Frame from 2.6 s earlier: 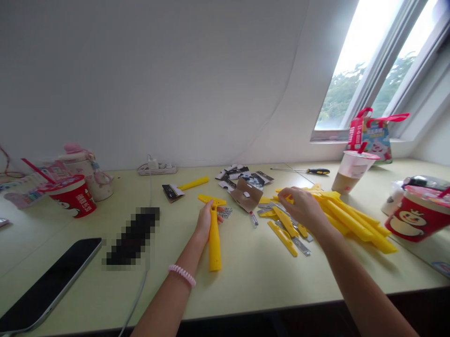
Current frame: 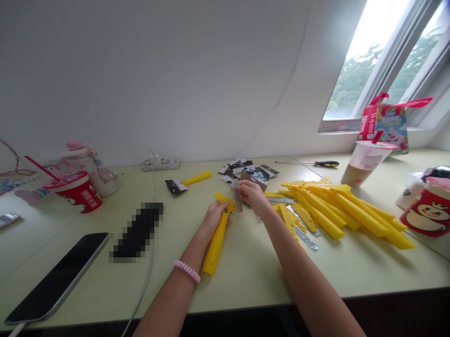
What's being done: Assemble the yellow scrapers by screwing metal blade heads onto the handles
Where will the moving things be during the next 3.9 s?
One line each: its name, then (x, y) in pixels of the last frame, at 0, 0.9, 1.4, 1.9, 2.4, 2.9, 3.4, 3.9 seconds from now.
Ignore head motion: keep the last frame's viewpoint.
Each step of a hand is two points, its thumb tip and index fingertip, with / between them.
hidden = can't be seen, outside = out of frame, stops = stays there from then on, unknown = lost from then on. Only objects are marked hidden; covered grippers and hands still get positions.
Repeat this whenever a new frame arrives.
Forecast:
metal scraper blade: (238, 199) (219, 195) stops
yellow plastic clamp plate: hidden hidden hidden hidden hidden hidden (273, 207) (230, 185)
left hand: (229, 201)/(229, 204) (224, 197)/(224, 199) (218, 196)/(219, 200) stops
right hand: (236, 186)/(237, 185) (228, 198)/(228, 200) (228, 200)/(232, 204) (231, 204)/(234, 208) (231, 202)/(232, 208) (271, 207)/(269, 205) (288, 210)/(284, 205) (237, 186)/(234, 180)

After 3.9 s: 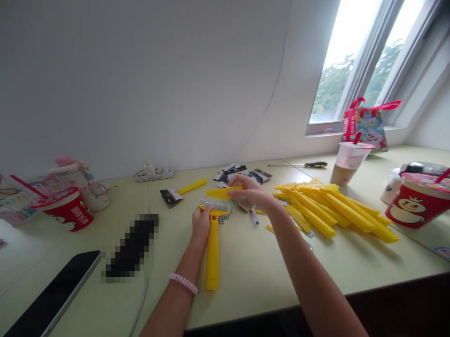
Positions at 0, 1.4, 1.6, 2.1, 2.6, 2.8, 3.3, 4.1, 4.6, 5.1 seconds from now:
yellow scraper handle: (213, 250) (215, 255) (218, 256) (216, 260) (215, 258) (215, 259) (209, 258) (213, 250) (209, 243) (209, 243)
yellow plastic clamp plate: (224, 192) (218, 209) (218, 210) (218, 213) (217, 213) (216, 213) (215, 214) (219, 208) (212, 205) (211, 206)
left hand: (213, 205)/(211, 207) (207, 204)/(210, 208) (207, 207)/(209, 210) (207, 208)/(210, 211) (206, 208)/(209, 211) (205, 208)/(209, 210) (204, 206)/(208, 209) (223, 207)/(224, 210) (212, 205)/(216, 211) (211, 206)/(214, 210)
right hand: (230, 193)/(227, 187) (225, 212)/(221, 210) (226, 213)/(223, 212) (223, 215)/(218, 208) (222, 214)/(216, 206) (222, 215)/(216, 207) (222, 214)/(218, 210) (225, 210)/(224, 207) (235, 205)/(231, 204) (231, 214)/(228, 216)

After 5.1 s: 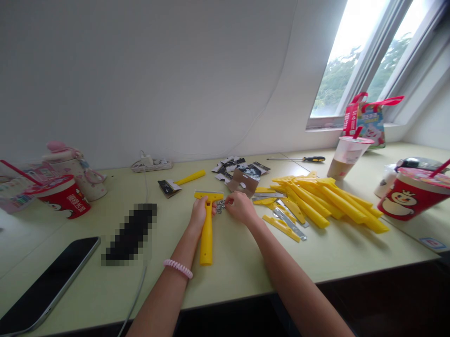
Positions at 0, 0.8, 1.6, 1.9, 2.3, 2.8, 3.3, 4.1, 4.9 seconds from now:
yellow scraper handle: (207, 231) (207, 232) (210, 239) (210, 244) (211, 243) (208, 233) (208, 233) stops
yellow plastic clamp plate: (210, 197) (210, 197) (222, 200) (222, 203) (223, 204) (210, 195) (211, 196) (214, 198) (215, 197)
left hand: (209, 196)/(212, 200) (210, 198)/(212, 200) (221, 201)/(221, 202) (227, 201)/(229, 200) (228, 203)/(229, 202) (210, 195)/(210, 197) (212, 197)/(210, 198) (216, 198)/(215, 199) (217, 198)/(215, 200)
right hand: (229, 205)/(226, 206) (227, 209)/(226, 208) (228, 194)/(229, 195) (221, 198)/(220, 198) (222, 196)/(223, 197) (232, 204)/(228, 204) (227, 210)/(225, 209) (223, 200)/(224, 200) (224, 202)/(221, 197)

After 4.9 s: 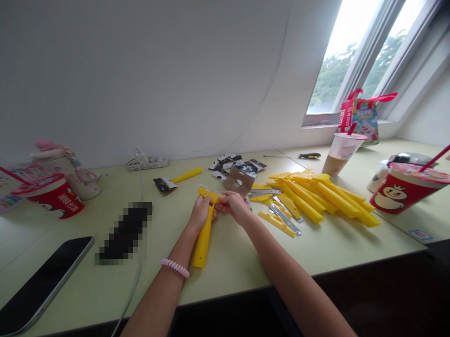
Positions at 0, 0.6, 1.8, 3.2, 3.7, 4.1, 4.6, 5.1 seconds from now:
yellow scraper handle: (203, 234) (203, 234) (211, 206) (204, 210) (192, 208) (191, 210) (191, 213) (191, 215)
yellow plastic clamp plate: (211, 195) (210, 195) (216, 194) (212, 180) (203, 178) (204, 181) (205, 183) (206, 185)
left hand: (212, 195)/(211, 197) (212, 195)/(211, 197) (216, 217)/(222, 199) (213, 196)/(215, 181) (203, 190)/(198, 177) (202, 193)/(197, 180) (202, 195)/(197, 181) (204, 195)/(200, 183)
right hand: (220, 200)/(216, 195) (218, 199)/(216, 194) (225, 197)/(224, 195) (228, 184)/(223, 189) (219, 202)/(221, 203) (221, 203)/(222, 204) (223, 202)/(222, 204) (225, 204)/(220, 204)

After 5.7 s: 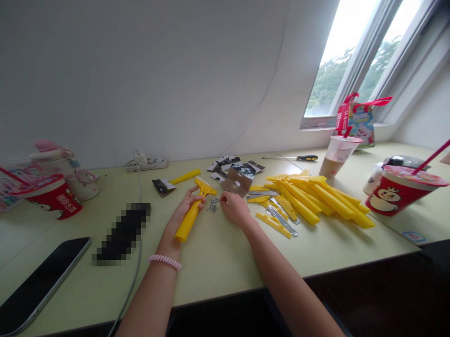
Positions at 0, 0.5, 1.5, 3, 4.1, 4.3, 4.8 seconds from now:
yellow plastic clamp plate: (205, 186) (211, 189) (214, 190) (208, 188) stops
folded brown cardboard sleeve: (238, 182) (238, 182) (238, 182) (238, 182) (244, 175) (251, 170) (251, 170)
small clear screwdriver with red cap: hidden hidden hidden (248, 195) (247, 185) (250, 185) (230, 187)
left hand: (203, 197)/(200, 185) (208, 200)/(207, 187) (210, 202)/(211, 189) (205, 198)/(202, 186) stops
right hand: (224, 201)/(221, 202) (224, 194)/(222, 192) (224, 197)/(223, 195) (248, 197)/(251, 199) (250, 183)/(252, 186) (253, 181)/(255, 184) (240, 185)/(239, 187)

